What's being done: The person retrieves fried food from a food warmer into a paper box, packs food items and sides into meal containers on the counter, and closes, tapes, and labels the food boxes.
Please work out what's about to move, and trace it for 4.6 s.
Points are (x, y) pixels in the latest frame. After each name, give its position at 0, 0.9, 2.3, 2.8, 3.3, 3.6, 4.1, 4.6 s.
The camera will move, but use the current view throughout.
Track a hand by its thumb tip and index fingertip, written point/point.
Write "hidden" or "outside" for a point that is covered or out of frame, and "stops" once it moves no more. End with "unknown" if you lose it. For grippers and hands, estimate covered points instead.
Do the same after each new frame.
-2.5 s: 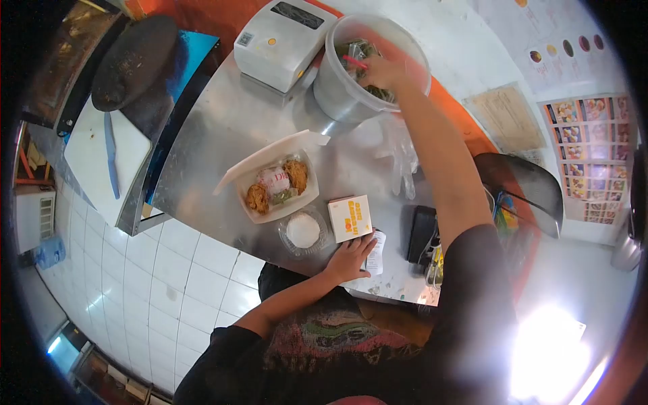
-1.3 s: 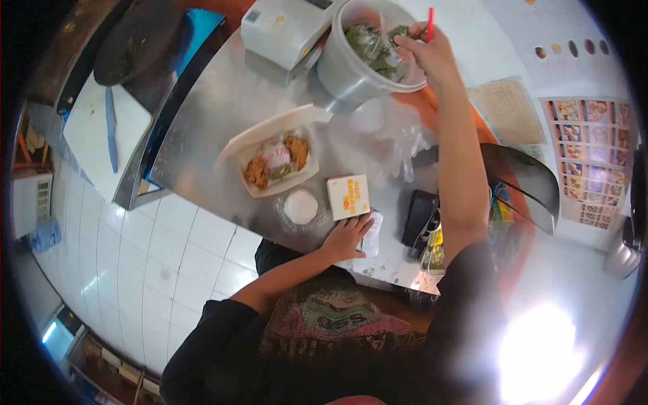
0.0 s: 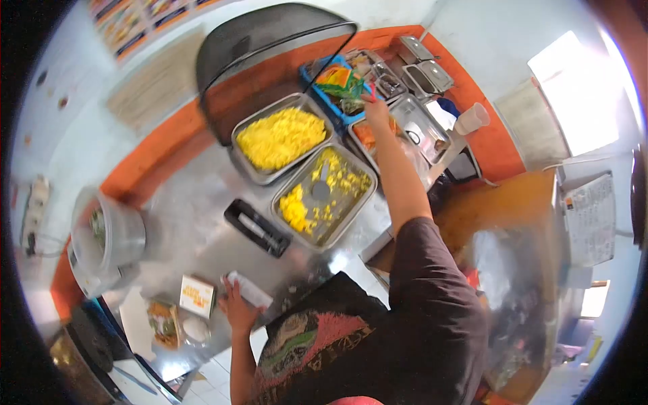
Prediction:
red pen: (373, 93) (373, 79) (256, 272) (333, 174) (322, 177) (326, 185) (312, 217) (300, 219)
dark serving scoop: (321, 188) (321, 188) (321, 188) (321, 188) (319, 189) (312, 193) (302, 207) (297, 218)
green and orange sauce sachet: hidden (352, 84) (153, 318) stops
left hand: (265, 310)/(234, 283) (268, 311)/(229, 276) (259, 314)/(231, 286) (265, 310)/(239, 280) (296, 274)/(285, 256) (317, 251)/(313, 250) (313, 241)/(311, 247) (313, 241)/(308, 244)
right hand: (363, 101)/(361, 98) (364, 84)/(366, 86) (242, 271)/(236, 273) (334, 181)/(327, 174) (331, 182)/(327, 176) (325, 195)/(327, 189) (315, 220)/(319, 218) (307, 226)/(309, 223)

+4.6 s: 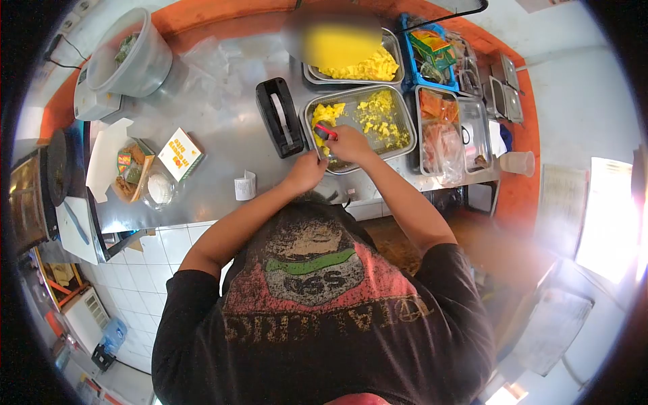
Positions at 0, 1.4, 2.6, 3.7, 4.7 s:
red pen: (327, 133) (323, 123) (220, 109) (261, 169) (267, 186)
printed paper receipt: (245, 185) (245, 185) (245, 185) (245, 171) (245, 173)
dark serving scoop: (324, 131) (298, 130) (246, 75) (377, 109) (377, 109)
portion of scrambled egg: hidden (294, 129) (141, 170) stops
left hand: (326, 160)/(318, 162) (274, 188)/(275, 191) (171, 222)/(178, 223) (238, 166)/(232, 162) (244, 200)/(239, 168)
right hand: (329, 142)/(332, 142) (306, 134)/(312, 138) (227, 101)/(227, 102) (246, 181)/(247, 178) (262, 175)/(255, 184)

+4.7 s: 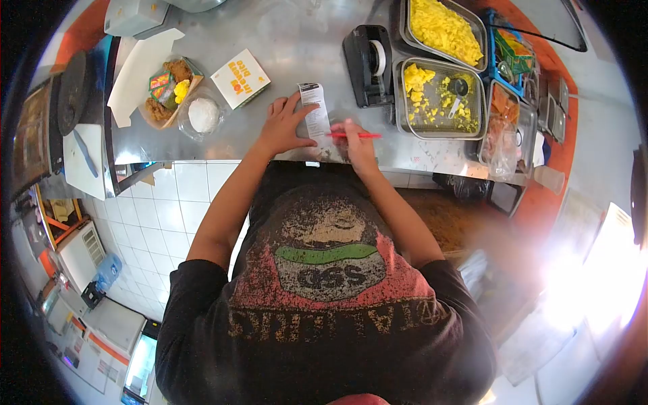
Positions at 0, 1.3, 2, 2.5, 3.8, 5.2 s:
red pen: (353, 135) (407, 95) (332, 108) (317, 108) (290, 99) (290, 99)
printed paper receipt: (316, 114) (318, 109) (315, 107) (315, 100) stops
left hand: (311, 144)/(316, 107) (311, 145)/(318, 94) (313, 131)/(313, 102) (302, 129)/(295, 100) (135, 105)/(132, 107) (152, 111)/(154, 89)
right hand: (346, 121)/(333, 129) (393, 87)/(400, 82) (331, 122)/(325, 109) (329, 101)/(325, 92) (181, 79)/(186, 69) (175, 97)/(167, 69)

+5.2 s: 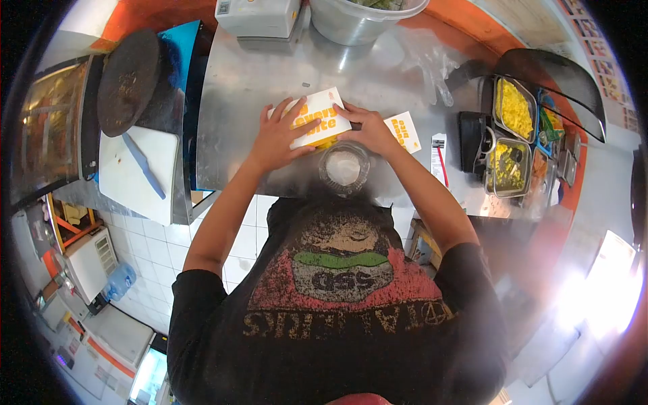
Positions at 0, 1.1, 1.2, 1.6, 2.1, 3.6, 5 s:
left hand: (314, 149)/(319, 124) (297, 138)/(299, 108) (293, 127)/(295, 104) (288, 117)/(292, 106) (284, 119)/(290, 105) (270, 149)/(262, 146) (304, 161)/(313, 139)
right hand: (342, 140)/(335, 105) (334, 124)/(340, 95) (343, 128)/(353, 111) (288, 141)/(289, 135) (280, 128)/(280, 123) (338, 128)/(346, 123) (336, 152)/(330, 121)

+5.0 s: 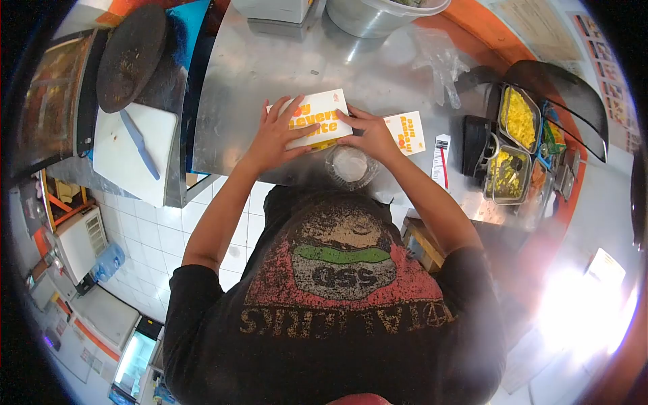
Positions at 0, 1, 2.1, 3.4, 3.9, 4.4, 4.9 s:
large paper meal box: (312, 120) (311, 120) (315, 109) (320, 109) (336, 117) (304, 104) (302, 105)
left hand: (308, 150)/(319, 128) (299, 151)/(313, 124) (326, 135)/(333, 106) (329, 138)/(334, 95) (354, 138)/(332, 80) (337, 126)/(333, 83) (379, 145)/(379, 132)
right hand: (341, 143)/(338, 112) (343, 134)/(333, 114) (454, 143)/(459, 132) (450, 166)/(449, 164) (356, 132)/(377, 136) (489, 166)/(495, 168) (473, 180)/(473, 178)

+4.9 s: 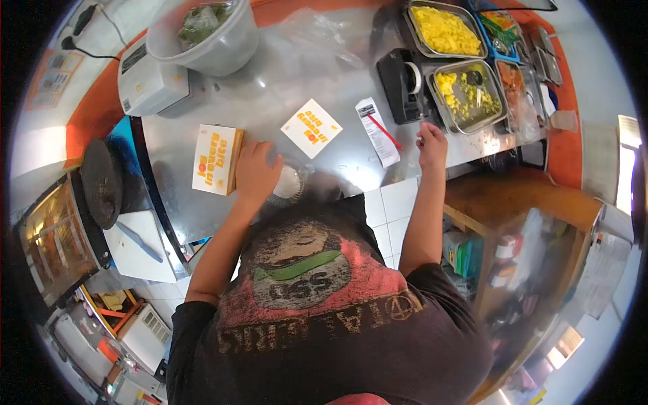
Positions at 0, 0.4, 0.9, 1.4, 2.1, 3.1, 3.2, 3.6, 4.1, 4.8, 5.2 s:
small square paper box: (311, 129) (311, 129) (311, 129) (311, 129) (311, 129) (307, 128) (308, 125) (317, 134) (280, 119) (216, 129) (222, 128)
plastic-wrapped rice portion: (288, 182) (288, 182) (288, 182) (288, 182) (288, 182) (288, 182) (288, 182) (289, 181) (216, 176) stops
printed paper receipt: (378, 132) (378, 132) (384, 111) (394, 119) (199, 176) (192, 177) (181, 191) (181, 191) (181, 191) (181, 191) hidden
left hand: (277, 157)/(270, 146) (368, 138)/(359, 132) (384, 122)/(375, 114) (388, 111)/(384, 112) (202, 177)/(190, 167) (227, 177)/(209, 159) (236, 174)/(212, 158) (286, 195)/(266, 175) (206, 190)/(196, 176) (195, 193)/(190, 192) (187, 219)/(190, 215)
right hand: (421, 125)/(422, 122) (408, 136)/(407, 136) (403, 145)/(401, 144) (409, 147)/(407, 145) (215, 158)/(216, 152) (305, 152)/(311, 109) (304, 154)/(315, 104) (303, 160)/(326, 115) (260, 149)/(288, 101) (206, 142)/(208, 102) (283, 135)/(289, 118)

